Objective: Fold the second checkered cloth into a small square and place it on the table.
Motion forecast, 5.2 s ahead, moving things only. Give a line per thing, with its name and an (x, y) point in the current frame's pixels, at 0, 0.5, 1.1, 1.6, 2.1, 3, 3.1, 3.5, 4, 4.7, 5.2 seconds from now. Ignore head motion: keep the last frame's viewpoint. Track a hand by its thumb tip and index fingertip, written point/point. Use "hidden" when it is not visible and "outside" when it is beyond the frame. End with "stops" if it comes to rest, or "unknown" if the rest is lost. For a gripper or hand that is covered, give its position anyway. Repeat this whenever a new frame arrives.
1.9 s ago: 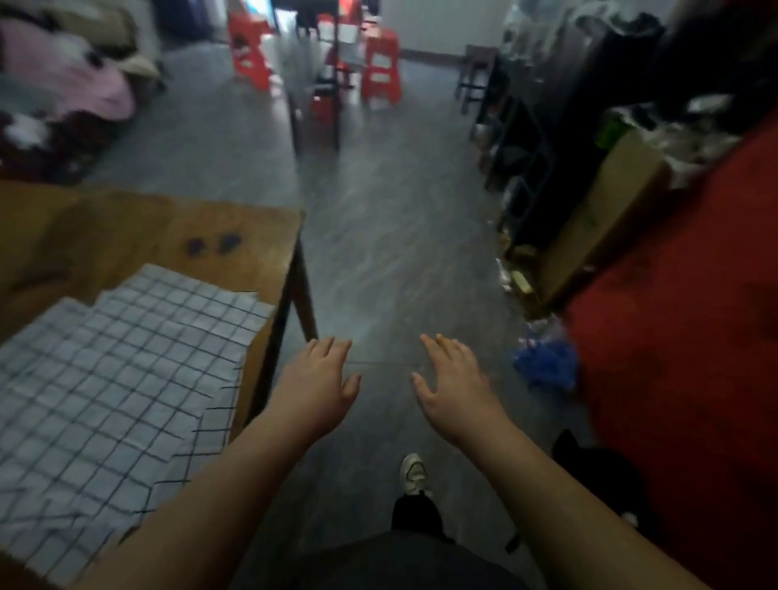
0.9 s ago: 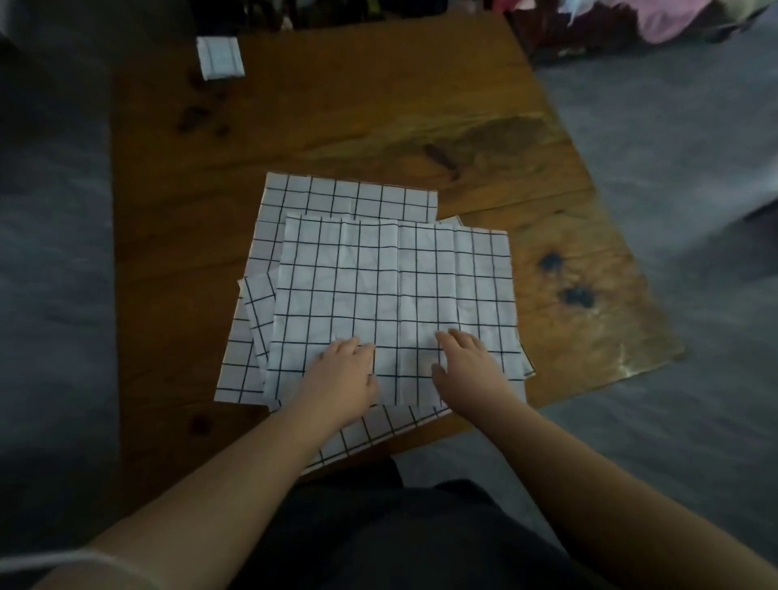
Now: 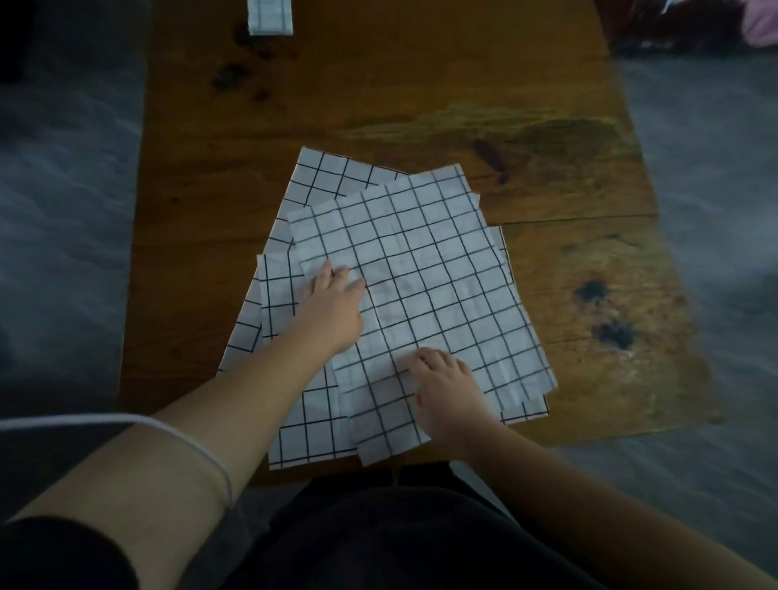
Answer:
white checkered cloth: (416, 310) (419, 310) (422, 314) (425, 337) (438, 340) (419, 304) (416, 305) (413, 293) stops
left hand: (358, 308)/(360, 273) (367, 346)/(370, 306) (411, 479)/(404, 425) (394, 491)/(399, 464) (385, 456)/(387, 435) (351, 248)/(351, 238) (359, 262)/(360, 246) (382, 306)/(393, 284) (431, 368)/(420, 325) (390, 383)/(374, 343) (438, 389)/(419, 347)
right hand: (420, 390)/(406, 351) (438, 392)/(426, 352) (513, 467)/(498, 421) (542, 458)/(520, 445) (578, 422)/(563, 416) (476, 240)/(472, 244) (475, 242)/(470, 247) (477, 243)/(475, 221) (462, 370)/(443, 340) (458, 379)/(442, 341) (446, 382)/(433, 342)

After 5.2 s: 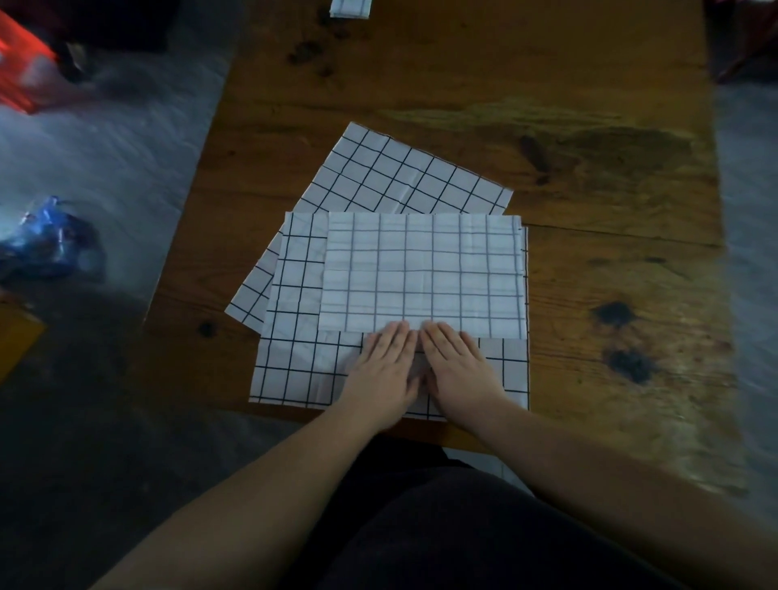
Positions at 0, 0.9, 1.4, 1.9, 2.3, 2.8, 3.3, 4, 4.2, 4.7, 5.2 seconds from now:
white checkered cloth: (423, 275) (425, 273) (425, 273) (455, 281) (486, 300) (485, 316) (469, 339) (467, 352) (465, 354) (447, 356) (451, 338)
left hand: (418, 370)/(410, 326) (424, 364)/(419, 322) (356, 355)/(351, 318) (384, 314)/(370, 284) (417, 280)/(408, 244) (434, 381)/(445, 343) (398, 448)/(416, 402) (390, 439)/(401, 423) (385, 435)/(401, 422) (366, 439)/(387, 416) (383, 352)/(398, 347)
right hand: (425, 364)/(424, 324) (429, 366)/(427, 323) (502, 367)/(508, 330) (489, 401)/(481, 376) (457, 414)/(444, 390) (494, 412)/(483, 373) (485, 473)/(489, 420) (505, 470)/(494, 432) (503, 475)/(496, 435) (506, 459)/(498, 449) (526, 388)/(521, 386)

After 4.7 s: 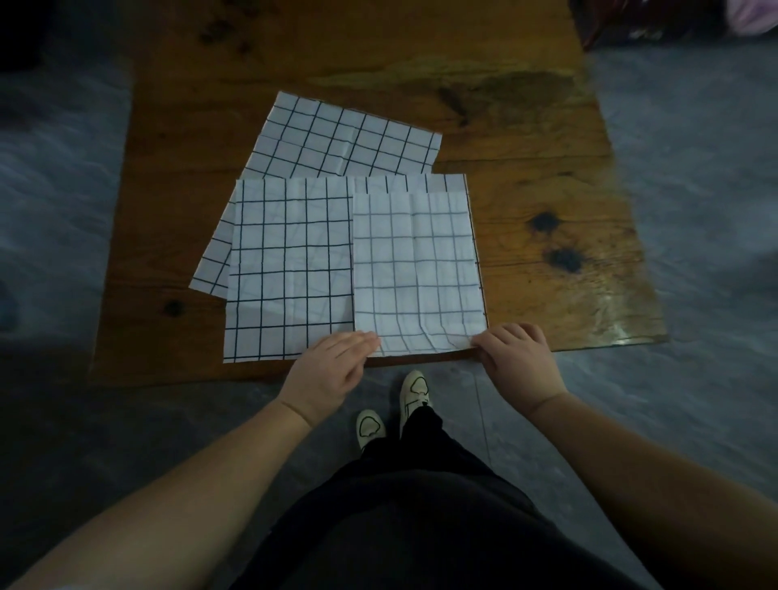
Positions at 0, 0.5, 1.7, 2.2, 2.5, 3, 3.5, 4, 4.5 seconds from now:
white checkered cloth: (417, 273) (419, 246) (418, 226) stops
left hand: (362, 359)/(375, 338) (362, 267)/(375, 262) (410, 279)/(411, 242) (416, 314)/(412, 271) (417, 312)/(410, 275) (412, 305)/(400, 264) (400, 306)/(392, 269) (384, 283)/(384, 259) (412, 273)/(411, 279)
right hand: (484, 351)/(477, 344) (489, 275)/(484, 277) (433, 295)/(418, 263) (437, 307)/(428, 273) (435, 312)/(429, 276) (456, 298)/(455, 263) (475, 298)/(472, 265) (467, 274)/(455, 266) (451, 266)/(449, 270)

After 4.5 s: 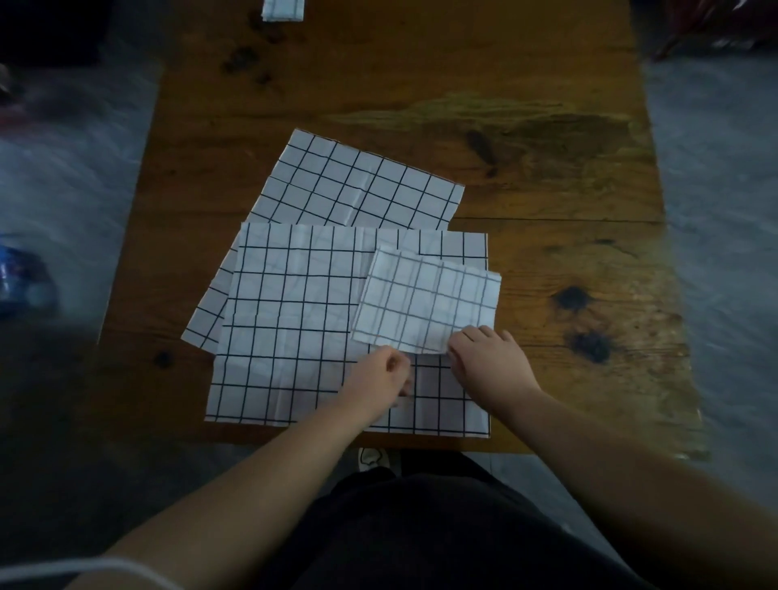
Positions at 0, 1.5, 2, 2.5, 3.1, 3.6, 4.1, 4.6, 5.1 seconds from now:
white checkered cloth: (427, 302) (377, 364) (387, 329) (390, 325) (390, 327) (391, 325) (390, 326) (387, 324) (398, 343)
left hand: (407, 356)/(407, 358) (315, 409)/(338, 375) (341, 351)/(339, 343) (371, 385)/(377, 350) (355, 388)/(351, 345) (389, 394)/(387, 349) (357, 382)/(353, 342) (384, 373)/(383, 358) (373, 376)/(376, 335)
right hand: (453, 349)/(452, 351) (432, 410)/(404, 381) (440, 347)/(438, 360) (418, 396)/(406, 354) (422, 397)/(428, 355) (396, 394)/(396, 350) (431, 379)/(428, 351) (426, 308)/(420, 293) (427, 384)/(419, 362)

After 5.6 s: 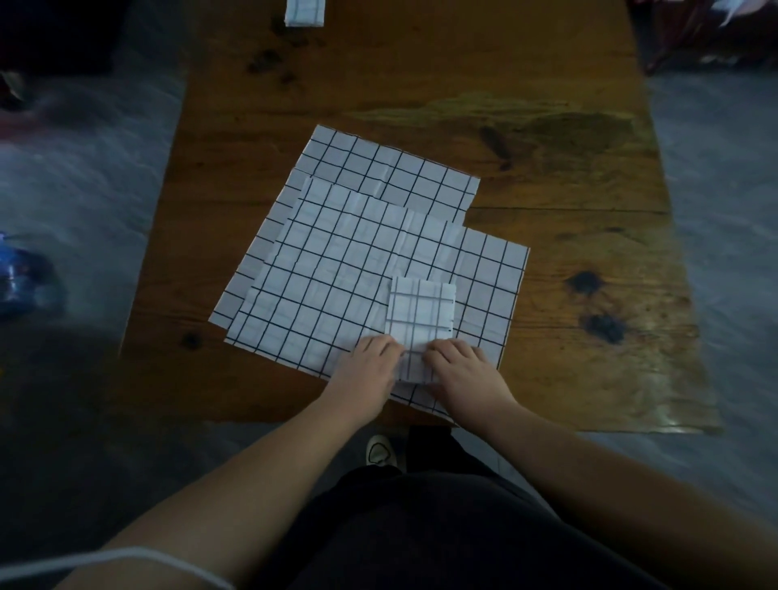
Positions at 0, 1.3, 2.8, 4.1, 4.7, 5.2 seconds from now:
white checkered cloth: (421, 328) (445, 301) (447, 302) (442, 297) (443, 285) (380, 308)
left hand: (395, 376)/(402, 347) (420, 301)/(423, 302) (432, 356)/(424, 315) (419, 296)/(420, 285) (412, 304)/(408, 286) (360, 310)/(364, 300)
right hand: (429, 387)/(423, 351) (452, 324)/(470, 285) (470, 356)/(471, 320) (457, 299)/(447, 264) (470, 276)/(463, 274) (385, 311)/(387, 298)

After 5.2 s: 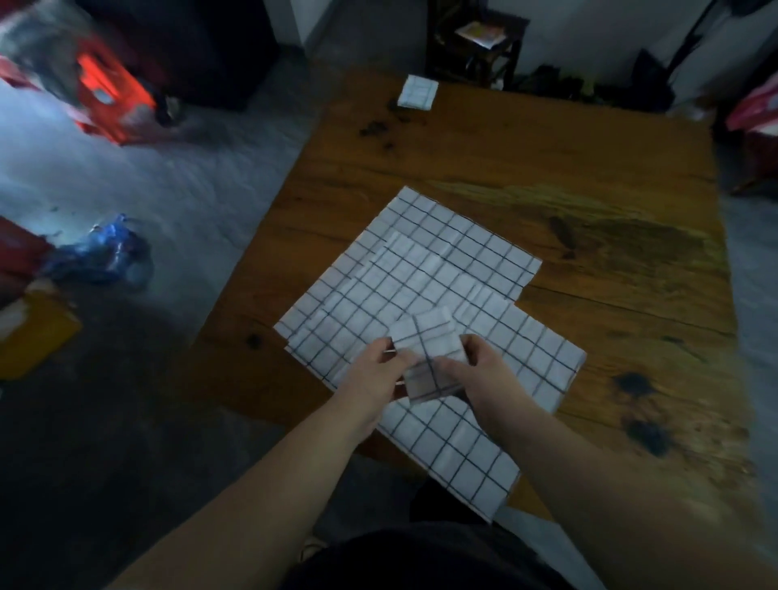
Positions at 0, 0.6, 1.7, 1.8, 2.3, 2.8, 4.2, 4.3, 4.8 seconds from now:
white checkered cloth: (430, 354) outside outside outside outside outside outside outside outside
left hand: (412, 352)/(418, 344) outside outside outside outside outside outside outside outside
right hand: (435, 358)/(438, 347) outside outside outside outside outside outside outside outside

